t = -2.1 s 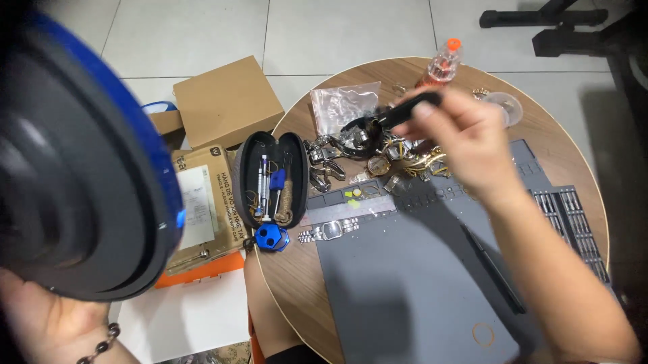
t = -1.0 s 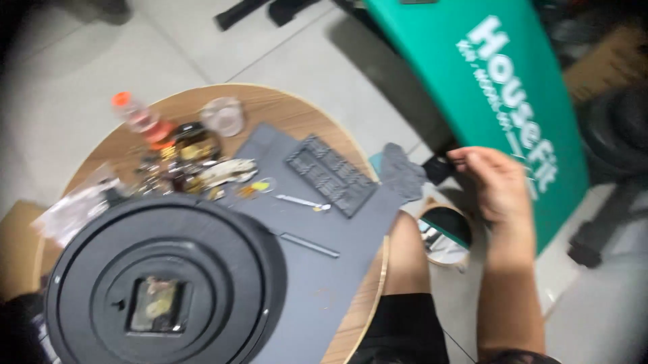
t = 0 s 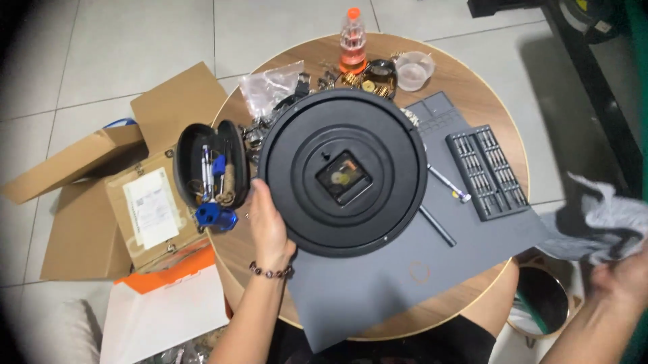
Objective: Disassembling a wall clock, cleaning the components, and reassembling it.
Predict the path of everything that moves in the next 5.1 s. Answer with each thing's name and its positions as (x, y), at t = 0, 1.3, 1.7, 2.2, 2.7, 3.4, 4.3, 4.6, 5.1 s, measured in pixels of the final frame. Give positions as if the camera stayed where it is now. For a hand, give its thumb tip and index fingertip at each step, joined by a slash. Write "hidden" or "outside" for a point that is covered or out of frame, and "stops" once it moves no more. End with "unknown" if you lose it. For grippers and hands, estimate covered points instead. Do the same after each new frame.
large dark blue wall clock: (342, 174) (283, 268) (275, 228) (319, 182) (334, 179) (337, 188) (300, 180) (313, 172) (292, 184)
gray cleaning cloth: (602, 222) (298, 260) (289, 230) (288, 127) (323, 78) (265, 157) (343, 54) (264, 117) (303, 74)
left hand: (253, 183)/(274, 166) (234, 280)/(248, 203) (177, 204)/(219, 185) (234, 164)/(252, 122) (287, 203)/(270, 136) (290, 231)/(264, 183) (270, 202)/(254, 172) (280, 199)/(269, 174) (266, 206)/(246, 177)
right hand: (646, 222)/(622, 199) (301, 326)/(290, 299) (242, 276)/(226, 243) (266, 159)/(269, 117) (296, 116)/(284, 84) (261, 201)/(257, 162) (324, 76)/(321, 56) (251, 152)/(254, 117) (282, 99)/(281, 79)

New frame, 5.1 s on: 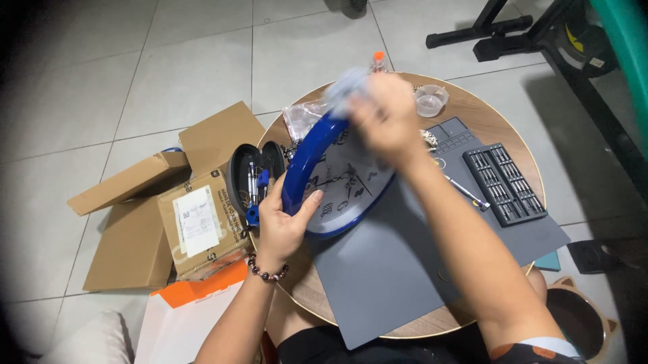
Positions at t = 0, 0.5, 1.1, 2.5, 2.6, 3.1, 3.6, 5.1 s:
large dark blue wall clock: (339, 174) (312, 207) (300, 219) (313, 207) (310, 205) (358, 187) (375, 189) (366, 190)
gray cleaning cloth: (349, 91) (316, 144) (344, 137) (320, 125) (324, 121) (413, 104) (432, 94) (339, 143)
left hand: (318, 192)/(303, 169) (307, 186)/(308, 163) (281, 218)/(273, 188) (282, 222)/(267, 185) (283, 224)/(267, 187) (315, 241)/(296, 191) (326, 193)/(330, 177) (303, 198)/(319, 180)
right hand: (343, 100)/(339, 89) (321, 160)/(323, 125) (345, 149)/(334, 130) (331, 138)/(325, 124) (336, 133)/(329, 119) (404, 105)/(388, 115) (430, 109)/(436, 77) (344, 157)/(343, 147)

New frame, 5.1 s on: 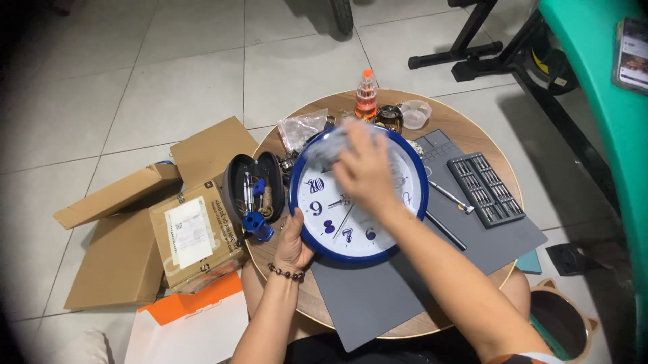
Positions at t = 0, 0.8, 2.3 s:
gray cleaning cloth: (332, 150) (356, 136) (326, 160)
left hand: (298, 202)/(313, 185) (314, 208)/(316, 190) (301, 200)/(314, 185)
right hand: (337, 162)/(335, 153) (342, 150)/(344, 134) (330, 179)/(323, 161)

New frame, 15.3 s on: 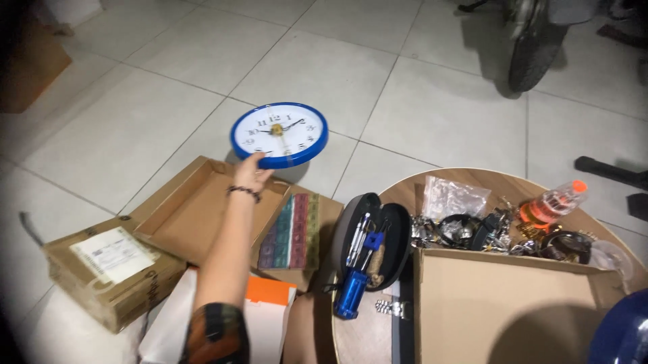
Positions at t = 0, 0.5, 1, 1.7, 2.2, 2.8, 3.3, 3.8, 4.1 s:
small bright blue wall clock: (278, 134) (329, 165) (336, 160) (332, 172) (332, 172) (332, 172) (332, 172) (332, 172) hidden
brown cardboard box tray: (202, 212) (202, 212) hidden hidden (195, 205) (227, 164) (484, 345) (510, 317) (441, 282)
left hand: (268, 150)/(257, 157) (329, 176)/(319, 185) (329, 170)/(331, 172) unknown

